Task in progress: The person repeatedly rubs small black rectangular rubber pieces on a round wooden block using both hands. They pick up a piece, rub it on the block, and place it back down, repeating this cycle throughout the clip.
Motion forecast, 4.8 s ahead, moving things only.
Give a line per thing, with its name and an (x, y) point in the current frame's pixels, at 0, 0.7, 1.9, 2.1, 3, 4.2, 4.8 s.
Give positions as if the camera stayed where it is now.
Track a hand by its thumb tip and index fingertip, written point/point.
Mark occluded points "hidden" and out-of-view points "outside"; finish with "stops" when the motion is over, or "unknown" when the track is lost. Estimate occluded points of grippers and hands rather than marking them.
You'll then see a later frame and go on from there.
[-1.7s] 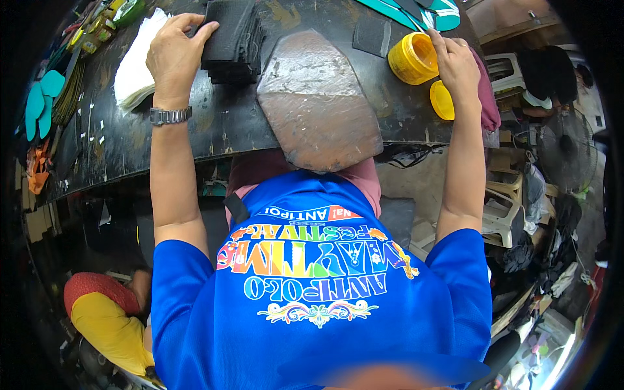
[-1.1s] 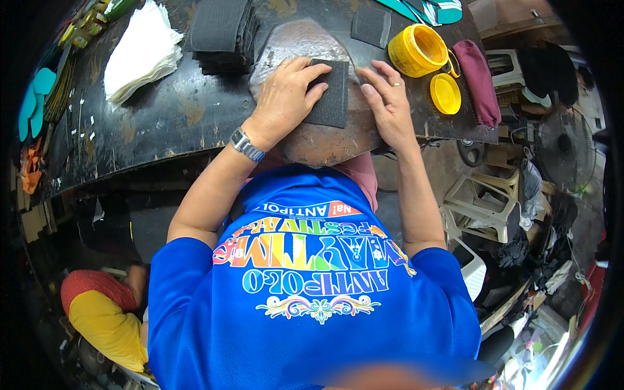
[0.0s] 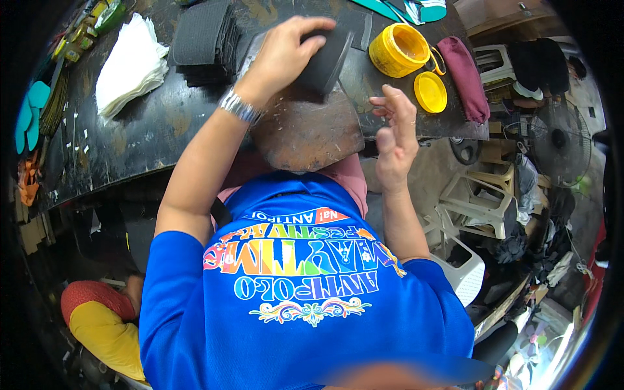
black rectangular rubber piece: (324, 60) (348, 28) stops
black rectangular rubber piece: (201, 35) hidden (309, 94) (309, 95) (322, 43) (343, 23) (343, 23)
black rectangular rubber piece: hidden hidden (202, 30) (202, 30) (202, 30) (209, 27) (242, 25)
left hand: (321, 41)/(328, 25) (270, 5)/outside (306, 85)/(312, 67) (306, 85)/(312, 68) (318, 27)/(318, 10) (216, 24)/(194, 7) (236, 8)/outside
right hand: (377, 129)/(387, 90) (429, 51)/(423, 47) (354, 85)/(339, 69) (351, 86)/(333, 70) (362, 122)/(363, 93) (424, 30)/(429, 35) (372, 99)/(362, 84)

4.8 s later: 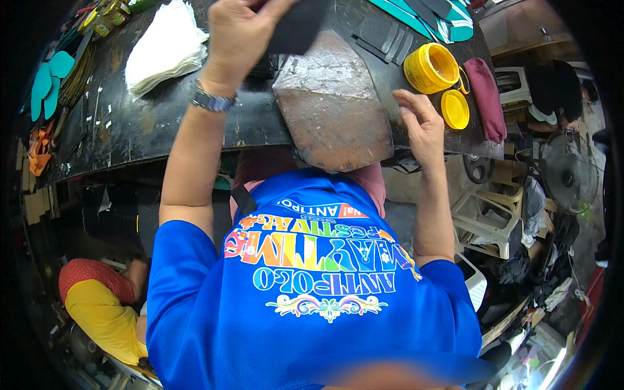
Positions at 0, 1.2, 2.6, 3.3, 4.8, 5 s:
black rectangular rubber piece: (295, 23) (339, 100) (364, 25) (376, 27) stops
black rectangular rubber piece: hidden (247, 28) (247, 28) (247, 24) (336, 106) (337, 109)
left hand: (290, 5)/outside (344, 81)/(348, 68) (368, 6)/(369, 0) (251, 6)/outside (339, 101)/(344, 76) (340, 102)/(345, 78)
right hand: (403, 111)/(395, 95) (364, 141)/(345, 134) (374, 121)/(387, 94) (439, 55)/(446, 58) (377, 97)/(368, 80) (376, 97)/(365, 80)

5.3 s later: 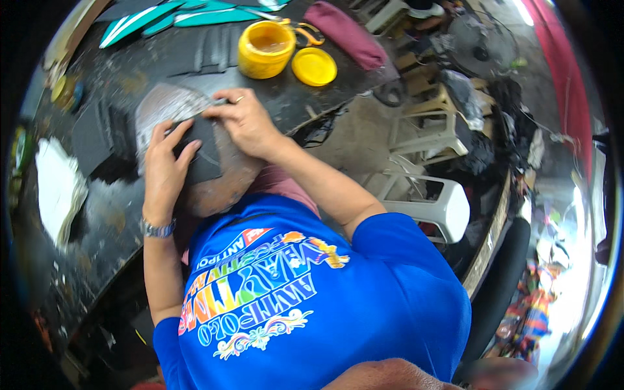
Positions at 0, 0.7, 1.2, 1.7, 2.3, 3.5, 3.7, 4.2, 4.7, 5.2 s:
black rectangular rubber piece: (199, 151) (196, 146) (196, 146) (181, 119) (177, 52) (178, 61) stops
black rectangular rubber piece: (90, 139) (90, 139) (90, 139) (90, 139) (90, 139) (99, 131) (96, 131) (201, 129) stops
left hand: (194, 144)/(187, 119) (193, 143)/(186, 119) (192, 141)/(185, 119) (169, 120)/(163, 91) (167, 46)/(171, 27) (97, 125)/(84, 111) (94, 122)/(79, 105) (204, 133)/(194, 109) stops
right hand: (225, 120)/(206, 116) (229, 167)/(215, 159) (232, 189)/(219, 180) (245, 117)/(245, 85) (248, 114)/(257, 78) (272, 33)/(281, 30) (253, 34)/(287, 31) (274, 60)/(285, 72) (217, 115)/(211, 97) (222, 122)/(213, 105)

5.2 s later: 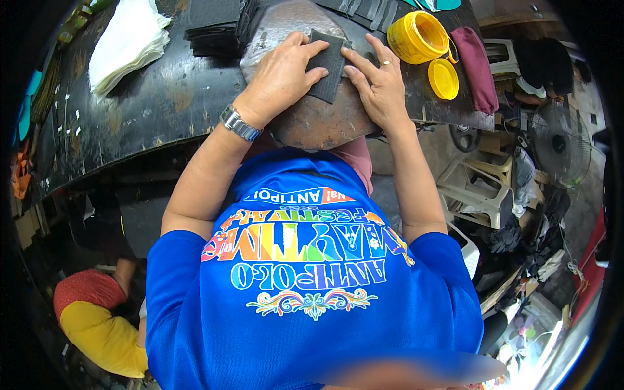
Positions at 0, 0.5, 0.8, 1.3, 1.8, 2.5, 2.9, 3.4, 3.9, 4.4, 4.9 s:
black rectangular rubber piece: (322, 66) (323, 67) (322, 61) outside outside outside hidden hidden hidden hidden hidden
black rectangular rubber piece: (215, 10) (215, 10) (215, 10) (215, 10) (215, 10) (221, 1) (316, 39) (314, 72) (315, 71) (317, 24) outside
left hand: (322, 70)/(324, 43) (323, 69)/(324, 41) (319, 55)/(327, 37) outside outside outside (313, 21)/(319, 5) (318, 60)/(321, 38) (318, 57)/(322, 37) outside outside
right hand: (345, 71)/(345, 51) (330, 118)/(331, 97) (330, 133)/(334, 105) (349, 88)/(370, 60) (431, 32)/(431, 30) (415, 62)/(425, 87) (383, 64)/(378, 51) (347, 57)/(341, 40) (336, 103)/(331, 86) (346, 103)/(360, 69) (345, 78)/(365, 50)

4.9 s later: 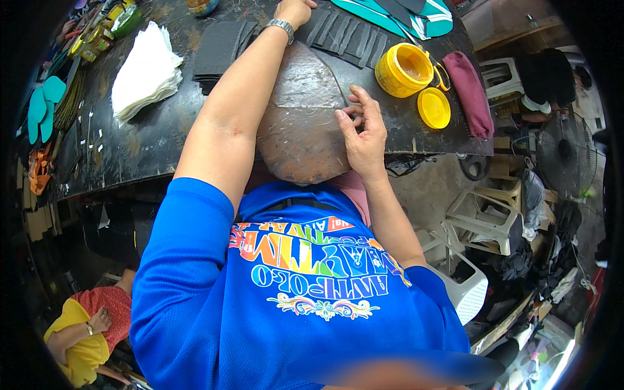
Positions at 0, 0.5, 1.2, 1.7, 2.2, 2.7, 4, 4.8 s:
black rectangular rubber piece: (305, 23) (318, 27) (303, 29) (303, 29) hidden hidden hidden hidden
black rectangular rubber piece: (216, 50) (216, 50) (228, 46) (305, 98) (310, 112) (312, 110) (315, 23) hidden
left hand: (300, 7)/(310, 7) (316, 4)/outside (219, 40)/(212, 28) (296, 81)/(312, 69) (312, 106)/(310, 84) (312, 104)/(311, 83) (307, 16)/(309, 6) (224, 23)/(213, 13)
right hand: (336, 115)/(353, 87) (340, 114)/(356, 84) (405, 44)/(422, 62) (384, 95)/(387, 105) (336, 99)/(334, 84) (320, 152)/(323, 132) (364, 112)/(363, 104) (425, 54)/(438, 68)

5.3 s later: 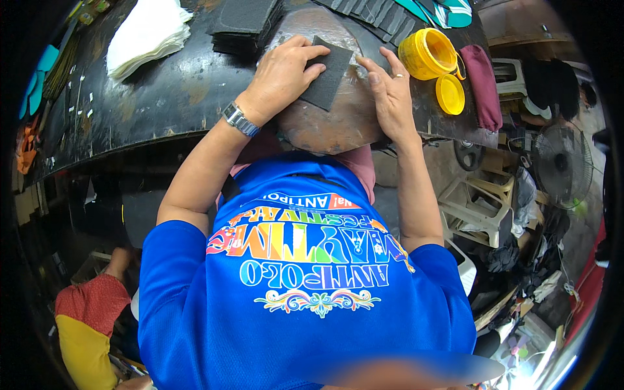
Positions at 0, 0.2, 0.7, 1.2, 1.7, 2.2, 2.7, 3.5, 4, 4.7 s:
black rectangular rubber piece: (324, 73) (324, 73) (323, 74) (322, 76) (317, 77) (320, 78) (319, 80) (316, 79) (321, 57) outside
left hand: (321, 66)/(325, 51) (322, 68)/(327, 50) (321, 67)/(326, 49) (326, 73)/(333, 51) (319, 75)/(323, 51) (322, 75)/(323, 50) (322, 76)/(325, 50) (319, 74)/(319, 50) (320, 44)/(332, 28) outside
right hand: (368, 76)/(360, 59) (352, 68)/(349, 53) (347, 99)/(350, 79) (344, 88)/(344, 69) (435, 37)/(441, 48) (402, 72)/(389, 77) (347, 81)/(339, 71) (336, 114)/(333, 92) (365, 111)/(370, 85) (361, 93)/(384, 67)

